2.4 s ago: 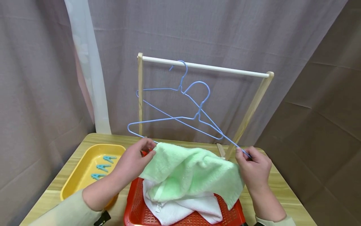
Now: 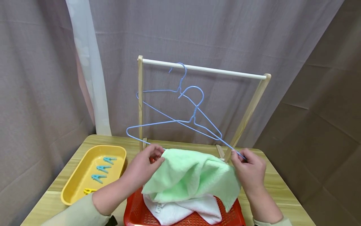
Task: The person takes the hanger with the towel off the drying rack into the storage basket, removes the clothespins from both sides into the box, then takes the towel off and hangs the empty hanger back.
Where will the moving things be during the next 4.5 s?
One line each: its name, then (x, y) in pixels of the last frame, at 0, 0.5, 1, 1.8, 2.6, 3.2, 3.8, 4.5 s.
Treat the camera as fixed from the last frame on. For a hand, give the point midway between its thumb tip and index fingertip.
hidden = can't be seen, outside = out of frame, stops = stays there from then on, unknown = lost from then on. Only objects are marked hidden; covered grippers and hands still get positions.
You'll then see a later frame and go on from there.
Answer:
light green towel: (193, 176) (191, 176) (191, 176) (190, 177) (189, 177) (189, 178) (189, 178) (185, 178)
left hand: (170, 156) (166, 153) (165, 154) (162, 157) (164, 158) (169, 154) (167, 157) (164, 161)

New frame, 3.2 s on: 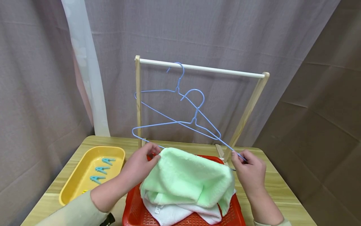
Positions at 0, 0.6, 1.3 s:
left hand: (167, 154) (165, 157) (163, 162)

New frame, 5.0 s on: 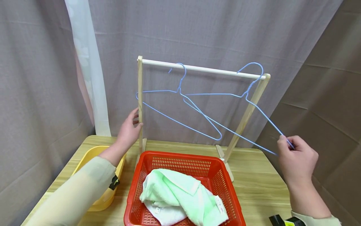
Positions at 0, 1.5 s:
blue wire hanger: (244, 100) (223, 98)
right hand: (288, 140) (265, 130)

